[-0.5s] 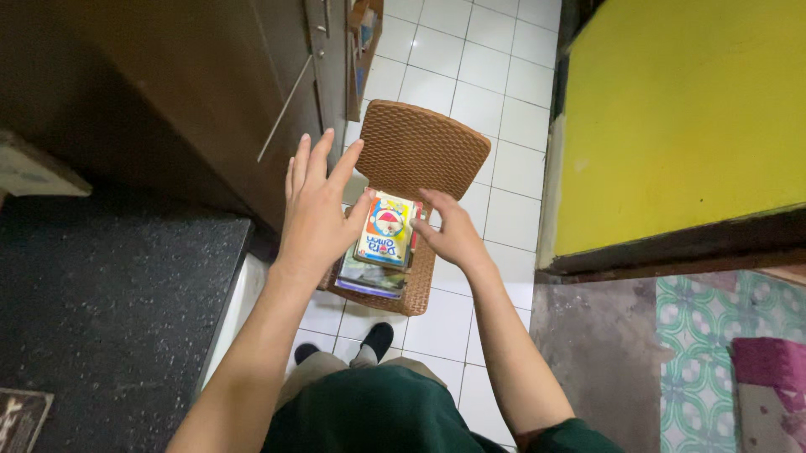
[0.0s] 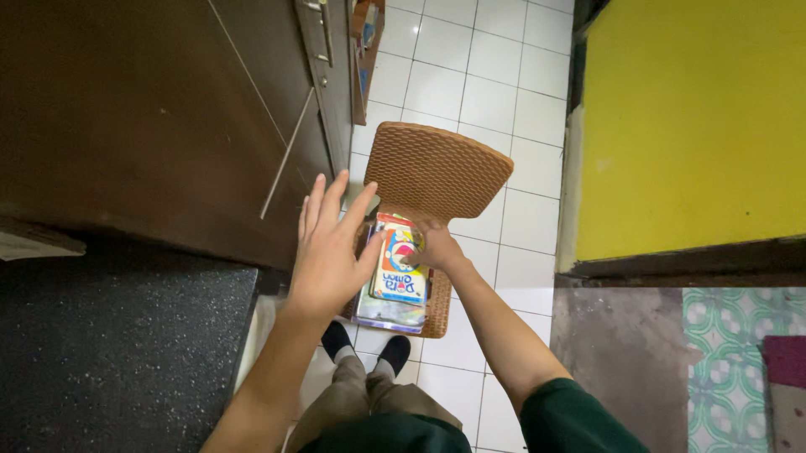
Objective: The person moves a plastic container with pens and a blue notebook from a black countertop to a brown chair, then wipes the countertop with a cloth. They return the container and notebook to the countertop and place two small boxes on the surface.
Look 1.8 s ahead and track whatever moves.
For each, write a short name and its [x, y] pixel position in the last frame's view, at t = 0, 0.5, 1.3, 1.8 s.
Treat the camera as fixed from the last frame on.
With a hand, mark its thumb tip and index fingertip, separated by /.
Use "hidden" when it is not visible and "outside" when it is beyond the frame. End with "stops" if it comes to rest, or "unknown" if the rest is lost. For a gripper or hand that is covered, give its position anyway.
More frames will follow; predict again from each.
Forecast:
colorful Doraemon comic book: [401, 262] [404, 267] [400, 271] [358, 284]
left hand: [382, 237]/[371, 185] [373, 231]/[364, 182] [359, 262]/[339, 214] [287, 325]/[232, 281]
right hand: [406, 265]/[417, 220] [412, 273]/[420, 227] [412, 253]/[415, 232] [373, 264]/[375, 234]

